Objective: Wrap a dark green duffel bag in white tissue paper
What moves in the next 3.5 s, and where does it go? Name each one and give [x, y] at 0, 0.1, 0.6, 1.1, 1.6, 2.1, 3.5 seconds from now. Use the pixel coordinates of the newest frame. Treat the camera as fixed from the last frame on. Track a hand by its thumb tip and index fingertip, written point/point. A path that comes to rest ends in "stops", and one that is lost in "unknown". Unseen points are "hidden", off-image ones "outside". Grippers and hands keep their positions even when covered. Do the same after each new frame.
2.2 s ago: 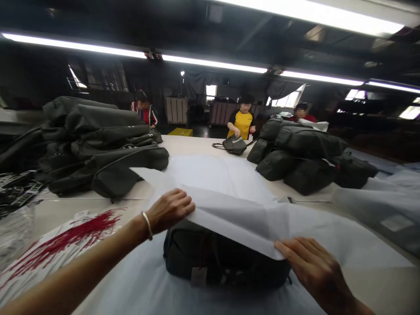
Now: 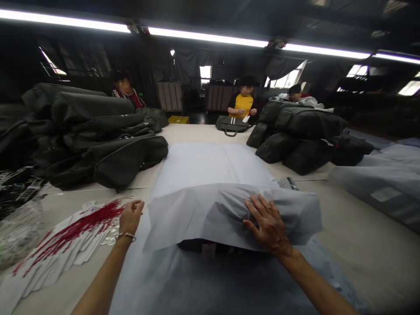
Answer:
left hand: [147, 199]/[145, 201] [158, 186]/[153, 179] [226, 231]/[228, 201] [220, 245]/[234, 226] unknown
right hand: [244, 220]/[245, 201] [244, 221]/[245, 201] [248, 223]/[247, 199] [246, 230]/[243, 205] outside outside outside

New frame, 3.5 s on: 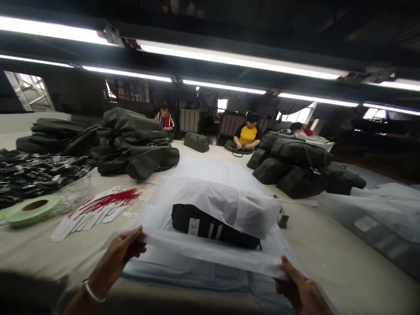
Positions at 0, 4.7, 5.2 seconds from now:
white tissue paper sheet: [217, 210] [219, 229] [206, 221]
right hand: [278, 267]/[279, 271] [249, 191]/[247, 194] [248, 190]/[248, 191]

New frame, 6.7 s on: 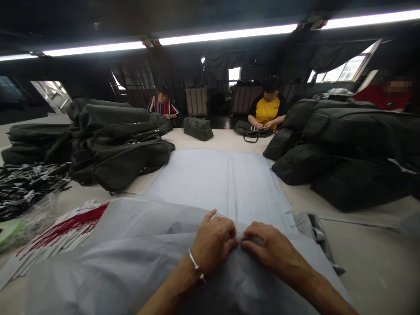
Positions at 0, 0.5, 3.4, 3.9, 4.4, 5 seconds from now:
white tissue paper sheet: [184, 258] [189, 249] [196, 284] [195, 281] [194, 272] [190, 253]
left hand: [235, 240]/[236, 238] [238, 238]/[243, 221] [245, 233]/[246, 235] [245, 234]/[245, 236] [243, 235]/[246, 222] outside/[256, 265]
right hand: [245, 243]/[243, 240] [249, 232]/[252, 242] outside unknown

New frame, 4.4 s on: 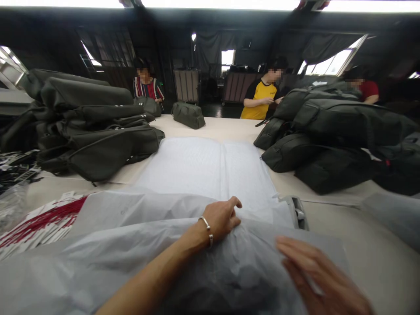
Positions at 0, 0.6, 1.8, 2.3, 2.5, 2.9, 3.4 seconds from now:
white tissue paper sheet: [190, 258] [186, 241] [222, 237] [212, 249] [198, 255] [179, 255] [165, 258]
piece of clear tape: hidden hidden hidden [314, 250] [305, 244] [271, 221] [230, 226]
left hand: [238, 221]/[241, 209] [265, 294]/[251, 247] [252, 278]/[254, 244] [250, 273]/[254, 245] [255, 284]/[253, 245] [261, 287]/[250, 245] [247, 254]/[248, 246]
right hand: [291, 270]/[283, 245] [255, 248]/[245, 228] [310, 225]/[305, 228] [320, 248]/[323, 256] unknown

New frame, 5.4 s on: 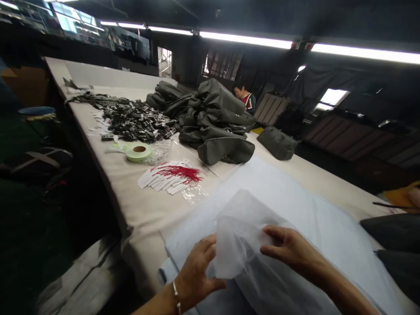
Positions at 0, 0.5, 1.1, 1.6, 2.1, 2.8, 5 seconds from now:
white tissue paper sheet: [262, 258] [256, 244] [250, 230] [255, 227] [275, 242] [299, 271] hidden
left hand: [226, 288]/[225, 254] [201, 199]/[208, 203] [227, 218]/[226, 227] [242, 206]/[244, 187] [247, 212]/[241, 208] [267, 216]/[269, 215] unknown

